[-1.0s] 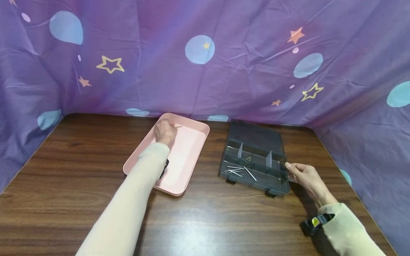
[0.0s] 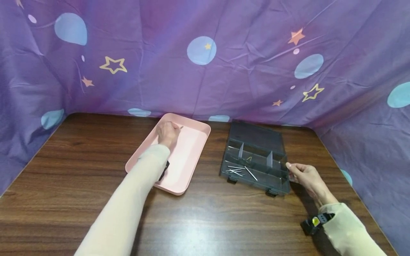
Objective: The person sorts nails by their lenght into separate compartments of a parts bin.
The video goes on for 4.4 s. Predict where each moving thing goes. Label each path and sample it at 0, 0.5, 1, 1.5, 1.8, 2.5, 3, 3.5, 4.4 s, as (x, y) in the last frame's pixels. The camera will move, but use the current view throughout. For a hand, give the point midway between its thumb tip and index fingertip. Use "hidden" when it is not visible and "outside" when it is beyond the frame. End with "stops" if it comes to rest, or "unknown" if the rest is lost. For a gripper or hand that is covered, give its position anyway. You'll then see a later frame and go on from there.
short metal nail: (181, 127) (183, 126) (186, 123) (198, 121) (211, 122) (236, 132) (250, 138) (254, 147) hidden
left hand: (185, 129) (187, 129) (191, 125) (202, 123) (214, 124) (238, 133) (251, 139) (256, 148) (255, 152)

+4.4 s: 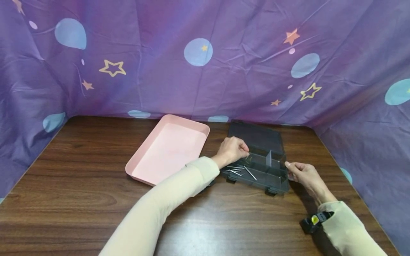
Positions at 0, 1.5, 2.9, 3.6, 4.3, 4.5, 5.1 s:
left hand: (253, 152) (233, 126) (236, 128) (236, 124) (236, 127) (236, 130) (234, 137)
right hand: (288, 164) (289, 144) (288, 141) (292, 137) (297, 141) (298, 143) (300, 151)

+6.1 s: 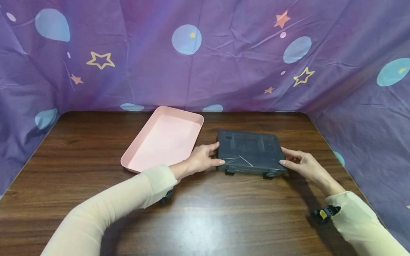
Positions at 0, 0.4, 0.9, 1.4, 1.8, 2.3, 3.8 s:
right hand: (285, 153) (283, 156) (283, 159) stops

